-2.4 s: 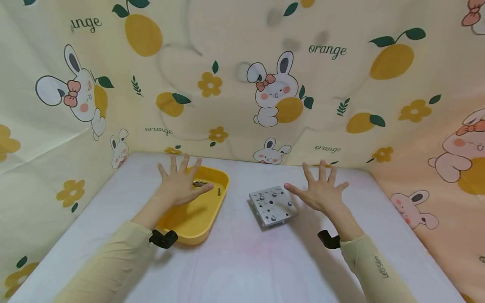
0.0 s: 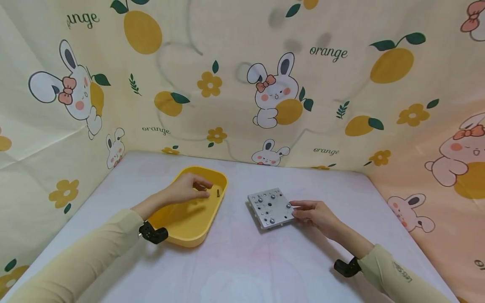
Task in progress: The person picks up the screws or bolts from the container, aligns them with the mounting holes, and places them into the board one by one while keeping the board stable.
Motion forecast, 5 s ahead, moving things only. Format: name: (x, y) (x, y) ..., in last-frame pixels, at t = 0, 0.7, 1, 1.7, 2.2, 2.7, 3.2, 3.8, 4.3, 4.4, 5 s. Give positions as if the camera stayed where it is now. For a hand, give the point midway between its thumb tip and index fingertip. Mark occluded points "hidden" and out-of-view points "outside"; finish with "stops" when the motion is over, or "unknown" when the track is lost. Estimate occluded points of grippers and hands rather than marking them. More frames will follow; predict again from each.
small metal screw: (218, 193) (218, 193) (218, 195) hidden hidden hidden hidden hidden (285, 212) stops
left hand: (215, 191) (220, 193) (222, 194) (222, 199) (221, 203) (220, 193) (224, 182) (271, 190) (292, 208) stops

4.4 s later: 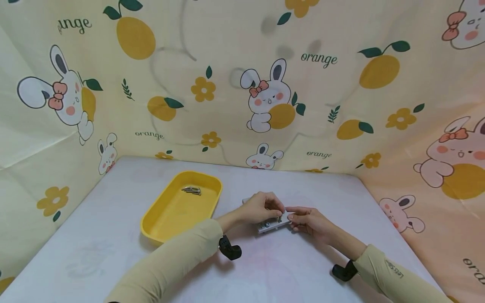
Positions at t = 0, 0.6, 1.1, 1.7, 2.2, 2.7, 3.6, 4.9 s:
left hand: (286, 212) (287, 213) (288, 215) (282, 209) (229, 184) (204, 190) (205, 193) (208, 204)

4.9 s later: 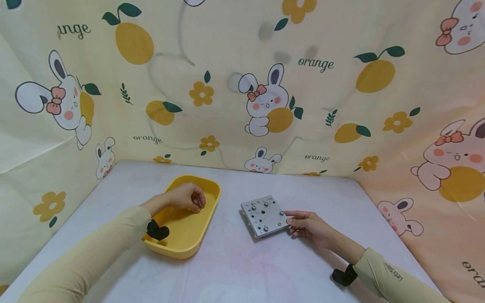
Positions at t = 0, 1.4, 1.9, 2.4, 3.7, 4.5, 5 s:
small metal screw: hidden hidden (261, 212) (261, 222) stops
left hand: (206, 208) (239, 193) (267, 208) (268, 218) (266, 223) (216, 192) (200, 191)

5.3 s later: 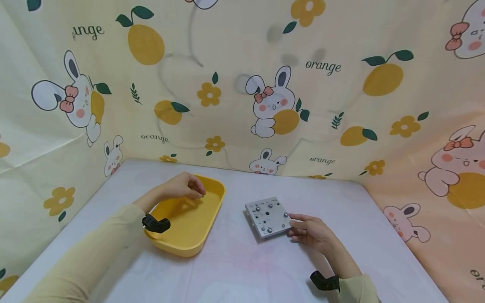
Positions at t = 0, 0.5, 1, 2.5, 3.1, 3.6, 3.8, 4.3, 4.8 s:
long metal bolt: hidden hidden hidden (202, 205) (205, 197) (245, 198) (254, 200) (263, 205) (268, 210)
left hand: (206, 194) (205, 193) (206, 196) (207, 208) (217, 192) (253, 189) (262, 193) (272, 198) (277, 202)

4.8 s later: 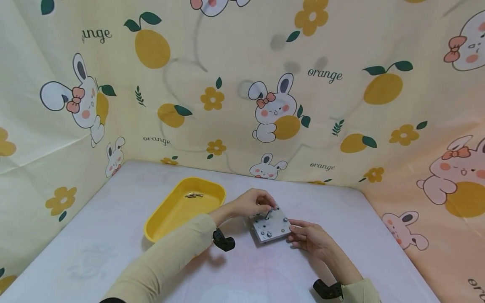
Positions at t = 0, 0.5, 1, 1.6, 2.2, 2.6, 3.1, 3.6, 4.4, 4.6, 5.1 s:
left hand: (277, 207) (277, 207) (277, 210) (264, 207) (221, 197) (209, 191) (206, 191) (207, 192) (206, 195) (206, 200) (208, 211)

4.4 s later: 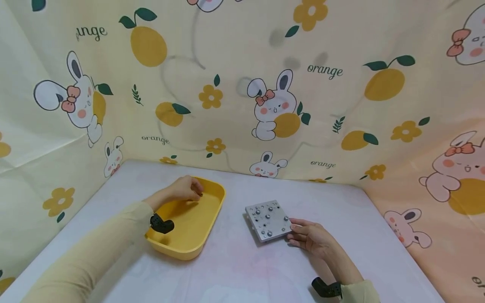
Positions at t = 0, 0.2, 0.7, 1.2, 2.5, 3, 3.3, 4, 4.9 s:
small metal screw: hidden hidden hidden hidden (263, 214) (265, 221) (265, 220) (263, 230) (263, 230)
left hand: (205, 195) (206, 200) (207, 211) (210, 212) (269, 212) (271, 217) (271, 216) (268, 213) (204, 194)

